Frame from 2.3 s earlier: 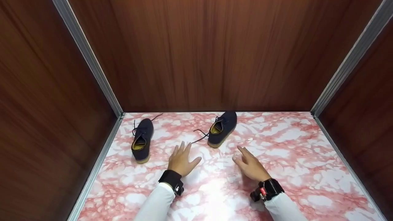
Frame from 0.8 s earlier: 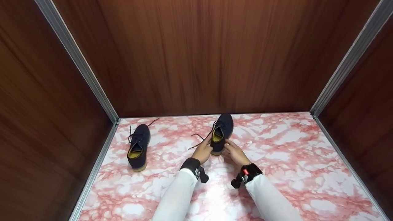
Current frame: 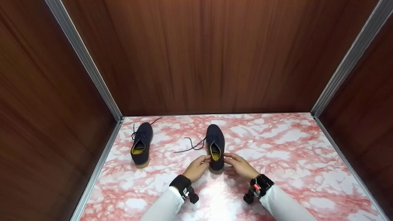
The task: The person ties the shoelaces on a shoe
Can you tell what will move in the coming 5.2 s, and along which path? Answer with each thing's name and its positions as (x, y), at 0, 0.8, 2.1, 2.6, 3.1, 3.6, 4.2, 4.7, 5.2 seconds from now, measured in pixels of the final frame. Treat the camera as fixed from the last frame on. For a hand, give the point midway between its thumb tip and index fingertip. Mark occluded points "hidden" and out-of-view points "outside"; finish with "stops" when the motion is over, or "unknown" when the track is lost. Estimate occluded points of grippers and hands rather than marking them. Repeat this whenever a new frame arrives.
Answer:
navy lace-up shoe with yellow lining: (216, 147) (215, 156) (214, 160) stops
left hand: (213, 158) (213, 167) (210, 150) (211, 152) (209, 151) (208, 152) stops
right hand: (227, 154) (227, 164) (223, 149) (222, 152) (227, 153) (223, 152) (228, 151) stops

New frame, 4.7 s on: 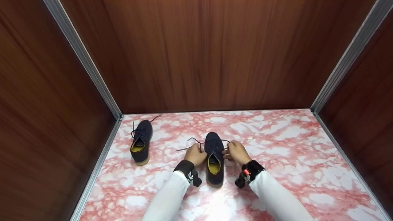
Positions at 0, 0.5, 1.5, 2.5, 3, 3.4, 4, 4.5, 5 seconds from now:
left hand: (206, 151) (206, 151) (207, 151) (208, 135) (218, 137) (213, 143) (217, 144) (220, 148) (222, 150)
right hand: (231, 144) (230, 146) (231, 146) (245, 130) (247, 132) (248, 133) (245, 130) (237, 127) (225, 121)

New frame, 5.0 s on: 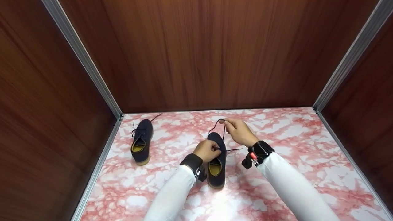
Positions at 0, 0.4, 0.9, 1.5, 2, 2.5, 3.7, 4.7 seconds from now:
left hand: (223, 149) (220, 149) (219, 146) (218, 145) (219, 144) (216, 143) (213, 141) (216, 141)
right hand: (226, 120) (235, 123) (236, 141) (228, 149) (228, 151) (230, 154) (235, 146) (229, 136)

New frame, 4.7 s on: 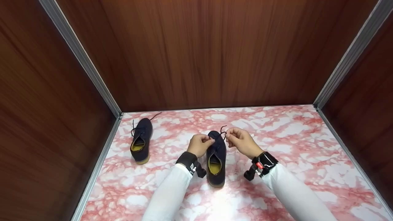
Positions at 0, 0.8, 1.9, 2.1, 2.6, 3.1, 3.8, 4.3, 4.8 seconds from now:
right hand: (229, 135) (222, 140) (223, 139) (224, 141) (229, 147) (231, 139) (228, 136) (225, 141) (221, 150)

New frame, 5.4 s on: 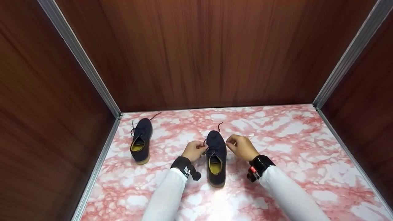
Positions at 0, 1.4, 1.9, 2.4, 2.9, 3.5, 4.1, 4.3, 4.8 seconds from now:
left hand: (210, 147) (212, 146) (212, 146) (212, 145) (212, 138) (211, 135) (210, 136) (210, 136) (206, 134)
right hand: (229, 143) (219, 143) (226, 135) (235, 127) (233, 127) (238, 124) (232, 130) stops

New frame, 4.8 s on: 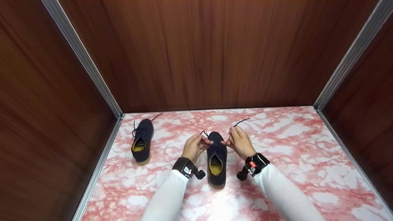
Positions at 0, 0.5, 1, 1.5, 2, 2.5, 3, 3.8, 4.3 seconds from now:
left hand: (206, 135) (205, 136) (204, 137) (204, 140) (203, 145) (204, 149) stops
right hand: (234, 129) (233, 130) (244, 129) (244, 132) (247, 134) (248, 137) (247, 139) (244, 136) (243, 137)

